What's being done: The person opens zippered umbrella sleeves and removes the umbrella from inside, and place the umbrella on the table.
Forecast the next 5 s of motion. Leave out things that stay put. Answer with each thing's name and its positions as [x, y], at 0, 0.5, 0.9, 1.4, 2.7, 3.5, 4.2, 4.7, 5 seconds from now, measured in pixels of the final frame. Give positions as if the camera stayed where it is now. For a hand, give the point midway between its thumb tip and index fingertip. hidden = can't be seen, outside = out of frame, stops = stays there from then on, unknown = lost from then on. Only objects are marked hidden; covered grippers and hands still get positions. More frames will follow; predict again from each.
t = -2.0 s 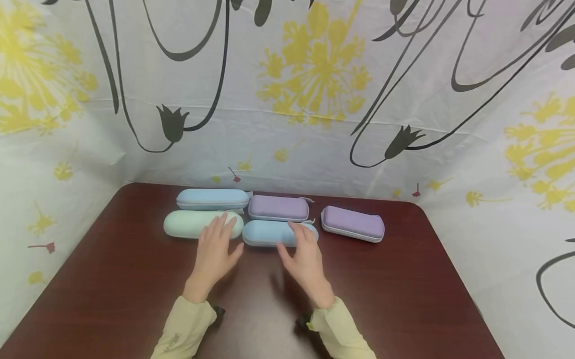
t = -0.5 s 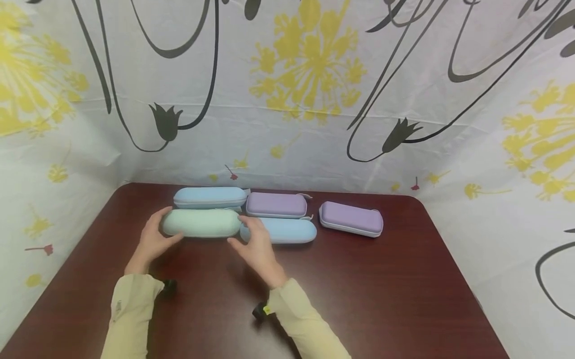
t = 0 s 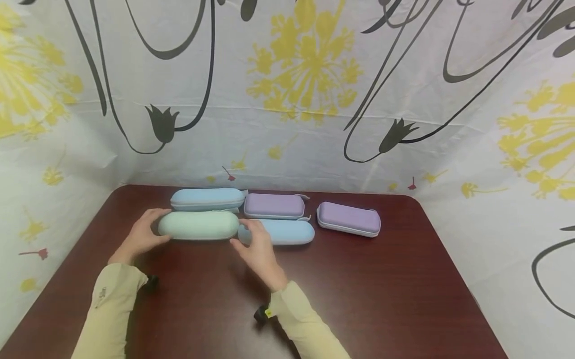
mint green zippered umbrella case: [199, 225] [199, 226] [198, 228] [191, 244] [192, 259] [218, 273] [264, 278] [278, 281] [278, 281]
left hand: [175, 225] [177, 227] [175, 229] [166, 245] [167, 261] [193, 273] [240, 276] [254, 277] [253, 277]
right hand: [240, 230] [243, 230] [242, 233] [236, 242] [233, 257] [258, 272] [304, 279] [318, 284] [322, 280]

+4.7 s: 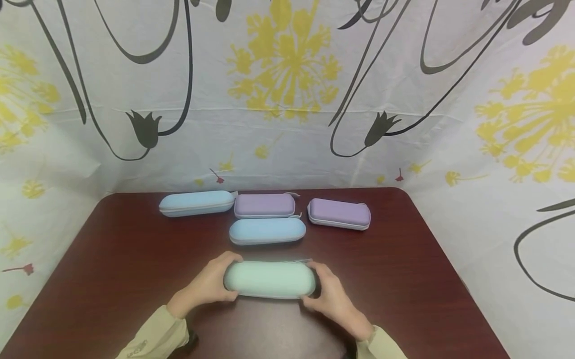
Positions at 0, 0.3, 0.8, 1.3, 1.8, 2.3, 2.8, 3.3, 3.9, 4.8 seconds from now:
right hand: [310, 280] [313, 276] [310, 264] [311, 264] [312, 264] [314, 270] [314, 273] [314, 275] [320, 278] [309, 277]

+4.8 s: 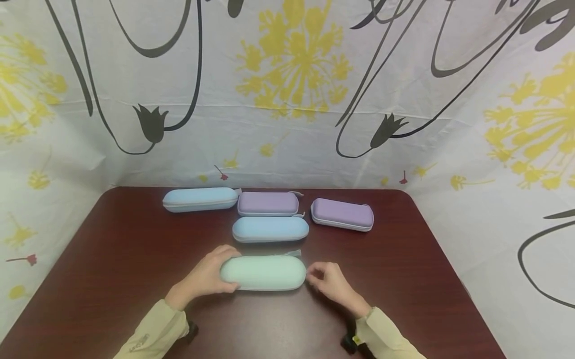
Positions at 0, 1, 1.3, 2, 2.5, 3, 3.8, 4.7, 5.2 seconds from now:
mint green zippered umbrella case: [263, 273] [262, 274] [262, 274] [262, 274] [264, 276] [264, 280] [263, 290] [264, 293] [265, 294]
left hand: [247, 272] [242, 275] [243, 275] [243, 276] [244, 283] [245, 291] [248, 306] [252, 314] [252, 304]
right hand: [312, 277] [315, 282] [314, 286] [305, 290] [298, 290] [295, 289] [289, 291] [285, 298] [284, 306]

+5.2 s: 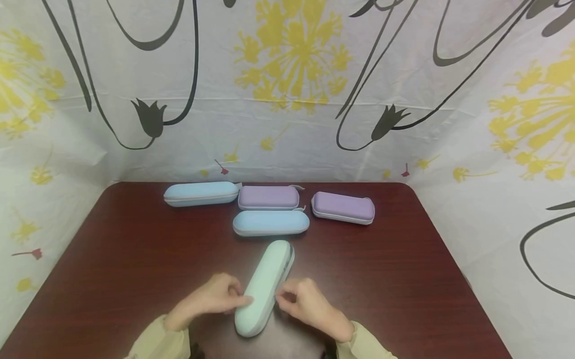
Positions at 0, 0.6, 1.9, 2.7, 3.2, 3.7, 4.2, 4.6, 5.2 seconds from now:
mint green zippered umbrella case: [265, 287] [267, 290] [277, 297] [279, 292] [281, 279] [281, 275] stops
left hand: [252, 297] [281, 251] [262, 272] [258, 276] [259, 274] stops
right hand: [284, 299] [286, 301] [310, 301] [326, 296] [335, 297] [334, 294] [313, 299] [302, 300] [279, 302]

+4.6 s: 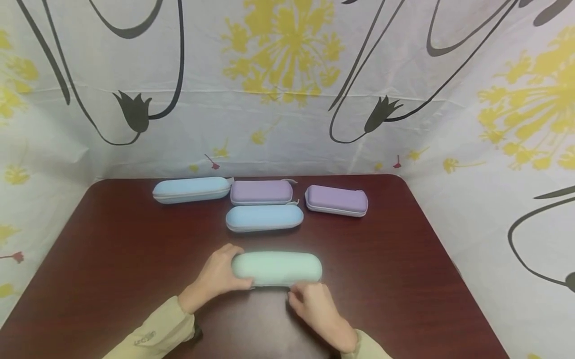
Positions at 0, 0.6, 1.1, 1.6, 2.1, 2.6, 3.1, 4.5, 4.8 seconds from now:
mint green zippered umbrella case: [277, 269] [276, 270] [273, 270] [277, 273] [279, 282] [271, 286] [270, 282] [265, 283] [265, 283]
left hand: [254, 268] [253, 268] [252, 268] [255, 257] [267, 247] [276, 243] [269, 243] [262, 268] [261, 268]
right hand: [297, 296] [275, 298] [303, 260] [312, 283] [305, 309] [286, 315] [293, 277] [286, 270] [285, 262]

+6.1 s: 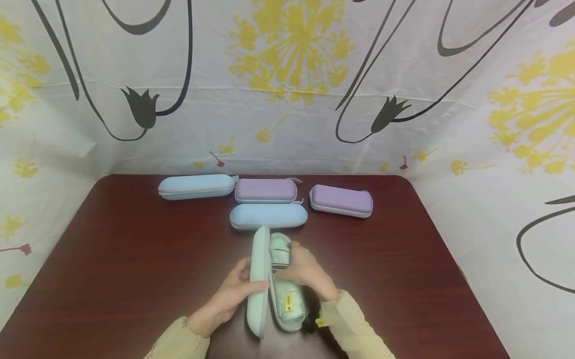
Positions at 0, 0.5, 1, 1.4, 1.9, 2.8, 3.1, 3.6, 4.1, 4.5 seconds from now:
mint green zippered umbrella case: [272, 283] [271, 284] [270, 287] [260, 287] [210, 289] [85, 293] [73, 293] [67, 294] [65, 295] [58, 297]
mint green folded umbrella: [286, 279] [286, 279] [285, 282] [299, 276] [342, 275] [411, 289] [426, 291] [434, 290] stops
left hand: [268, 270] [268, 275] [268, 277] [255, 275] [201, 278] [72, 284] [68, 283] [68, 287] [68, 285] [63, 281]
right hand: [287, 261] [292, 261] [291, 263] [307, 256] [353, 256] [415, 269] [426, 269] [431, 269] [431, 270] [427, 265]

